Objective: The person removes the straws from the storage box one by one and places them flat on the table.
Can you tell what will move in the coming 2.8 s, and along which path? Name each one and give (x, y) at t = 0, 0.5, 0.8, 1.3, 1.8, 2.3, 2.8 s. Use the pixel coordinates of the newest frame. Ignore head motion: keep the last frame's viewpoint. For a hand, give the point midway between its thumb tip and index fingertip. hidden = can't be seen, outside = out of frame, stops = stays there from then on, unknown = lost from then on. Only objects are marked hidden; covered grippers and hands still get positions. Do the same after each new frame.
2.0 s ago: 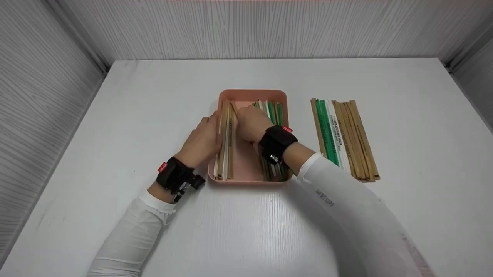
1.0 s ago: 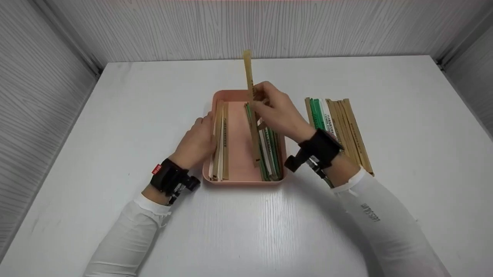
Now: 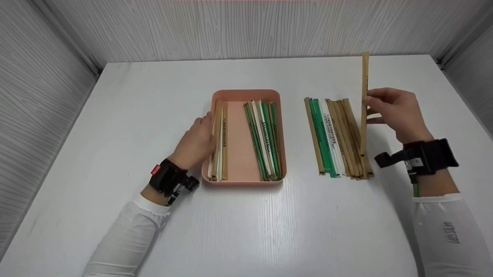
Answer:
brown paper-wrapped straw: (364, 105) (371, 126) (365, 133) (363, 135) (363, 136) (356, 124) (356, 124)
right hand: (361, 94) (363, 111) (357, 118) (354, 122) (354, 122) (353, 110) unknown

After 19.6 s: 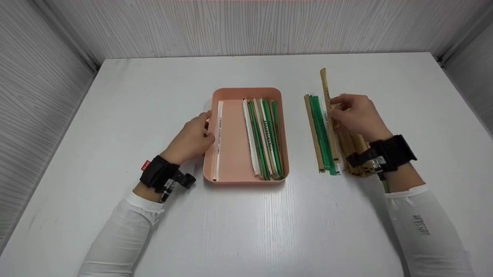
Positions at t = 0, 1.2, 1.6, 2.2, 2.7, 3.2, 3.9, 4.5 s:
brown paper-wrapped straw: (330, 115) (320, 132) (320, 132) (316, 135) stops
white paper-wrapped straw: (218, 140) (218, 140) (218, 140) (218, 140) (218, 140) (218, 140) (231, 139) hidden
right hand: (324, 103) (317, 120) (316, 119) (280, 103) (229, 110) (218, 124) (224, 127) unknown

